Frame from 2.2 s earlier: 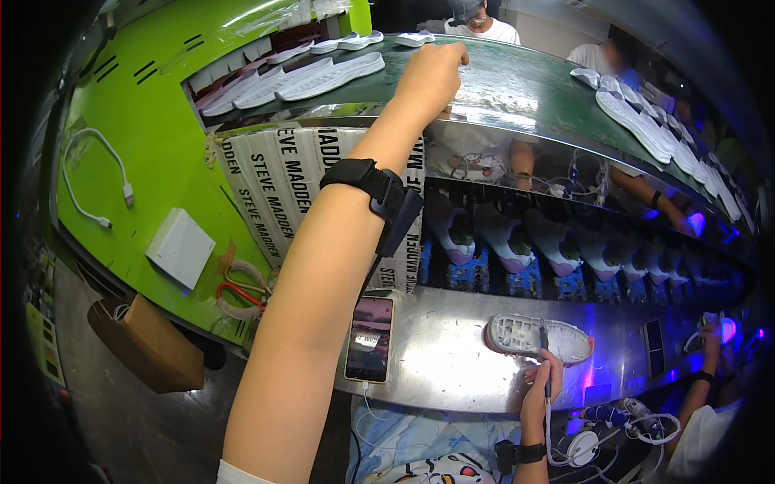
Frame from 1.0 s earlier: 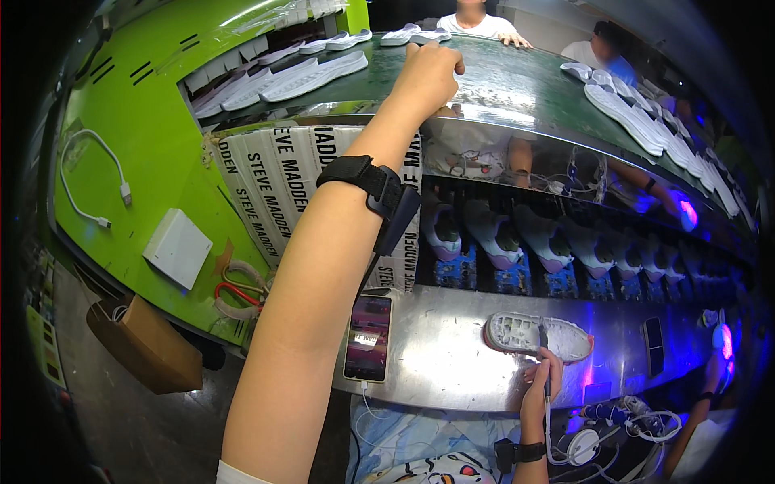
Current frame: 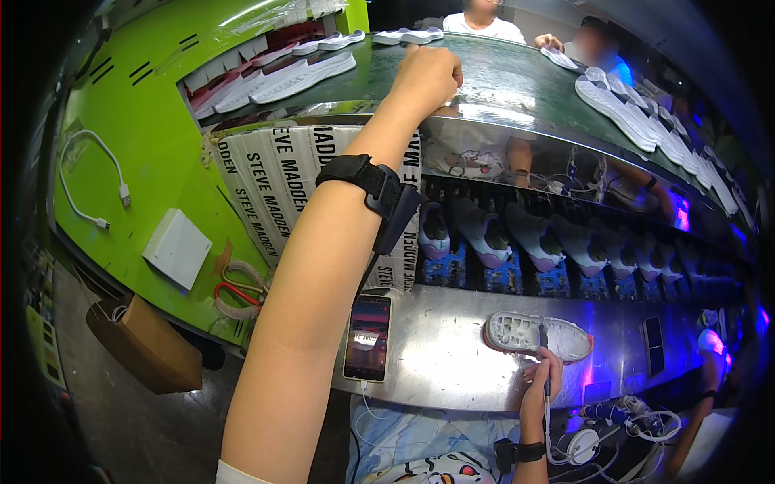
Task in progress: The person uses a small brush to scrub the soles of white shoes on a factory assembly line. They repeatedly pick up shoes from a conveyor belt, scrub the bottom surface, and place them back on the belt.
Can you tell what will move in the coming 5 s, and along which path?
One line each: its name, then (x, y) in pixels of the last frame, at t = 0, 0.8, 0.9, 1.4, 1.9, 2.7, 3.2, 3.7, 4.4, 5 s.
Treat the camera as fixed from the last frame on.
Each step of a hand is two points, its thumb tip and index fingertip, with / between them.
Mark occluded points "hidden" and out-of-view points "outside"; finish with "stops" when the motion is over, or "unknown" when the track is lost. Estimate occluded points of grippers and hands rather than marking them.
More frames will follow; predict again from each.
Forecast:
left hand: (444, 82)/(460, 82) (452, 73)/(462, 73) (454, 73)/(463, 72) (442, 76)/(468, 67) (446, 80)/(466, 76) (445, 78)/(465, 72) (449, 75)/(470, 75) (456, 72)/(470, 71) (451, 76)/(471, 71) (454, 81)/(472, 79)

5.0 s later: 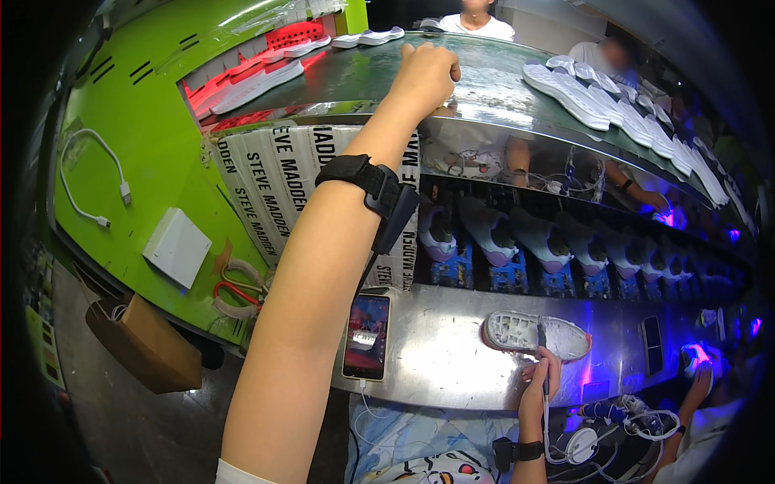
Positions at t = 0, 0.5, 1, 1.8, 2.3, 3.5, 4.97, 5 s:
small black brush with tube: (542, 352) (542, 353) (542, 354) (540, 356) (543, 354) (518, 384) (543, 377) (536, 364)
white shoe sole: (566, 96) (566, 96) (566, 96) (566, 96) (589, 82) (485, 366) (489, 362) (492, 363)
left hand: (438, 80)/(454, 76) (435, 76)/(453, 70) (443, 73)/(461, 72) (473, 105)/(469, 95) (556, 98)/(538, 90) (446, 358)/(479, 361) (458, 350)/(495, 345) (458, 353)/(496, 348)
right hand: (545, 360)/(540, 349) (545, 360)/(539, 350) (544, 361)/(539, 351) (541, 363)/(534, 354) (542, 365)/(541, 353) (503, 386)/(510, 367) (512, 398)/(511, 383) (517, 385)/(519, 369)

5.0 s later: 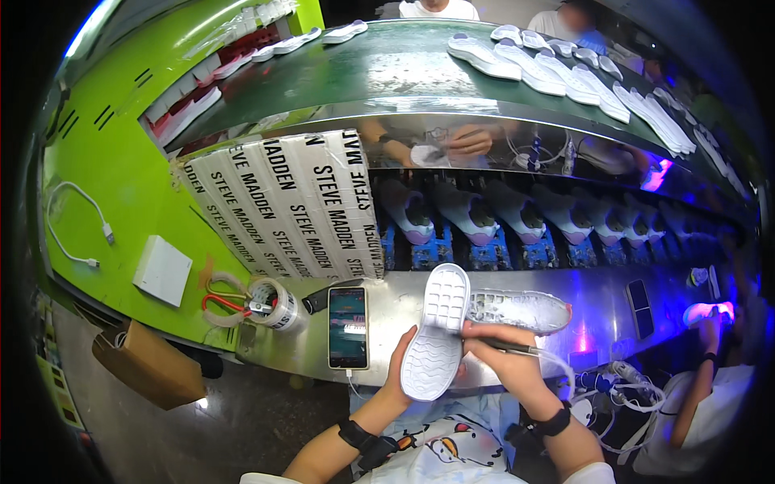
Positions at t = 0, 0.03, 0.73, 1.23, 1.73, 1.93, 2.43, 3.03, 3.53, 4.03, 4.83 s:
small black brush with tube: (494, 342) (484, 329) (467, 378) (478, 390) (548, 356) (540, 362) (569, 335) (508, 378) (457, 404) (496, 405) (483, 372)
white shoe sole: (437, 332) (440, 333) (435, 312) (477, 339) (472, 347) (489, 287) (320, 62) stops
white shoe sole: (484, 57) (484, 57) (484, 57) (484, 57) (484, 57) (484, 57) (472, 58) (467, 324) (460, 325) (485, 375) (454, 336)
left hand: (416, 324)/(454, 316) (417, 327)/(455, 319) (408, 305)/(454, 303) (448, 328)/(469, 329) (468, 329)/(478, 339) (459, 252)/(502, 270) (469, 60)/(445, 58) (431, 330)/(459, 320) (427, 326)/(461, 322) (479, 351)/(487, 365) (432, 328)/(466, 313)
right hand: (466, 365)/(461, 350) (468, 352)/(466, 336) (450, 371)/(437, 376) (458, 394)/(453, 388) (534, 352)/(525, 357) (575, 351)/(549, 357) (566, 348)/(569, 328) (508, 383)/(506, 367) (461, 396)/(455, 383) (483, 413)/(470, 404) (464, 381)/(462, 366)

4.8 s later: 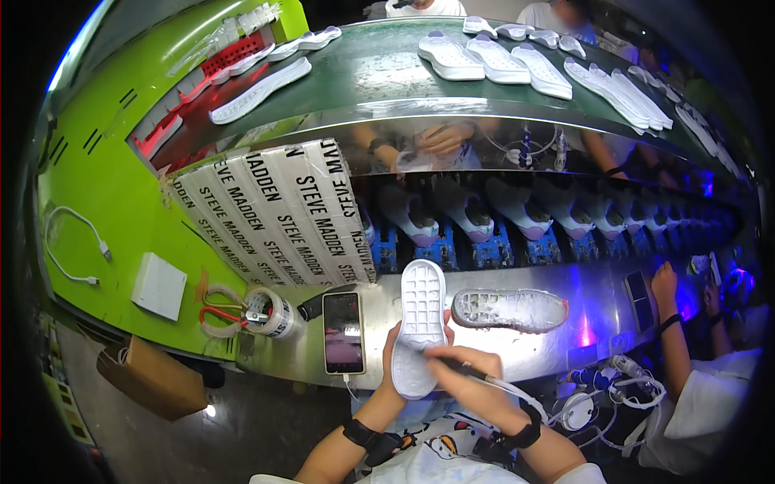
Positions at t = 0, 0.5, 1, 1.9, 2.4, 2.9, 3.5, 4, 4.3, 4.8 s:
small black brush with tube: (451, 362) (477, 373) (483, 383) (569, 336) (574, 324) (457, 383) (475, 391) (521, 376) (471, 373) (473, 397)
white shoe sole: (419, 328) (429, 310) (475, 335) (272, 76) stops
white shoe sole: (451, 57) (451, 57) (451, 57) (451, 57) (447, 60) (450, 342) (467, 340) (474, 366) (452, 346) (451, 326)
left hand: (403, 322)/(437, 306) (406, 300)/(449, 290) (455, 326)/(477, 324) (364, 92)/(404, 96) (428, 72)/(417, 67) (418, 338)/(448, 336) (441, 320)/(471, 330) (433, 334)/(465, 339) (429, 335)/(465, 324) (431, 316)/(471, 307)
right hand: (432, 372)/(428, 357) (451, 369)/(438, 377) (463, 387)/(458, 383) (595, 335)/(568, 336) (573, 339)/(579, 318) (454, 385)/(452, 374) (468, 404)/(455, 393) (510, 392)/(502, 376) (465, 381)/(464, 365) (464, 394)/(453, 390)

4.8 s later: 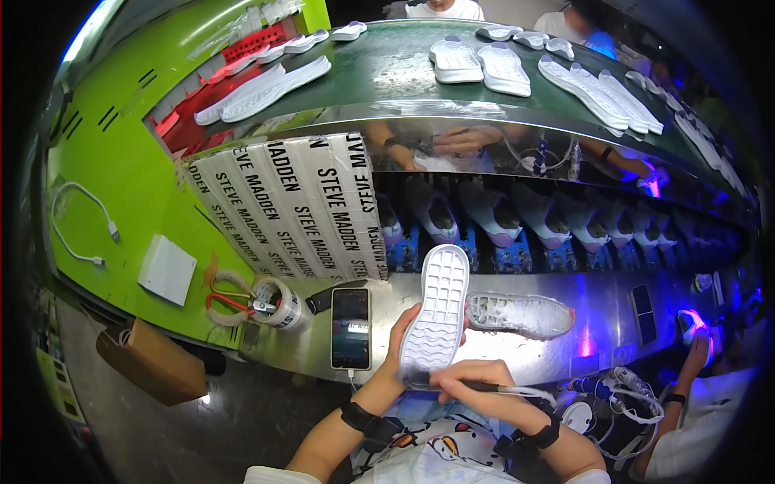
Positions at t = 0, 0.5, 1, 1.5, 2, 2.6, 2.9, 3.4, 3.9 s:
small black brush with tube: (458, 384) (475, 390) (510, 381) (530, 360) (576, 350) (523, 377) (493, 378) (486, 399) (540, 381)
white shoe sole: (437, 315) (475, 336) (465, 359) (480, 319) (304, 66) stops
white shoe sole: (455, 60) (455, 60) (455, 60) (455, 60) (436, 58) (461, 299) (476, 339) (484, 336) (480, 366)
left hand: (419, 306)/(458, 299) (462, 318)/(483, 334) (476, 337)/(480, 348) (461, 287)/(491, 292) (438, 63)/(408, 63) (429, 301)/(464, 291) (447, 329)/(480, 330) (451, 322)/(487, 330) (458, 330)/(481, 345)
right hand: (449, 380)/(439, 376) (470, 398)/(464, 394) (502, 385)/(494, 386) (561, 355)/(539, 359) (566, 359)/(572, 334) (516, 391)/(514, 372) (489, 383)/(487, 369) (483, 408)/(468, 395) (531, 394)/(521, 381)

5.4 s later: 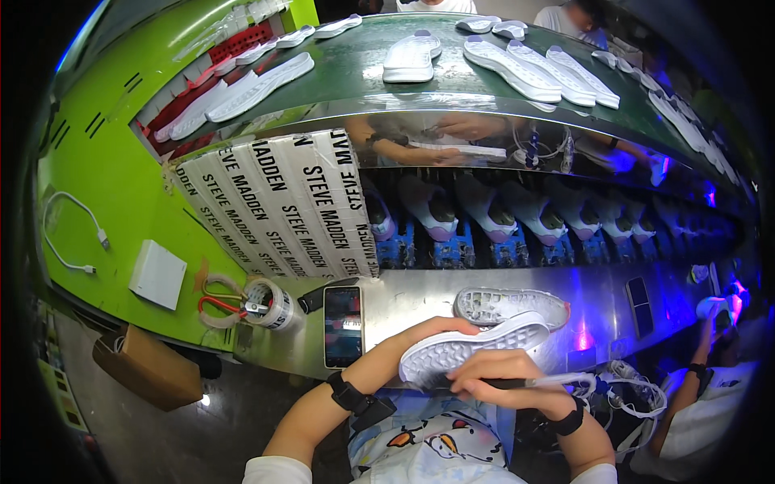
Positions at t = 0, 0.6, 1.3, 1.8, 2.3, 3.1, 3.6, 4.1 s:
small black brush with tube: (482, 384) (507, 365) (568, 327) (572, 336) (488, 376) (472, 407) (491, 334) (471, 374)
white shoe sole: (472, 348) (457, 358) (297, 62) stops
white shoe sole: (411, 58) (411, 58) (411, 58) (427, 174) (456, 338) (474, 381) (455, 335) (445, 320)
left hand: (451, 350)/(472, 331) (467, 344)/(468, 347) (392, 48)/(402, 62) (403, 195)/(420, 181) (424, 339)/(452, 334) (469, 356)/(475, 372) (426, 333)/(463, 324) (419, 313)/(463, 307)
right hand: (465, 388)/(460, 387) (500, 368)/(492, 369) (567, 342)/(570, 319) (572, 355)/(574, 334) (468, 381)/(466, 366) (477, 415)/(464, 408) (490, 341)/(490, 326) (460, 384)/(450, 372)

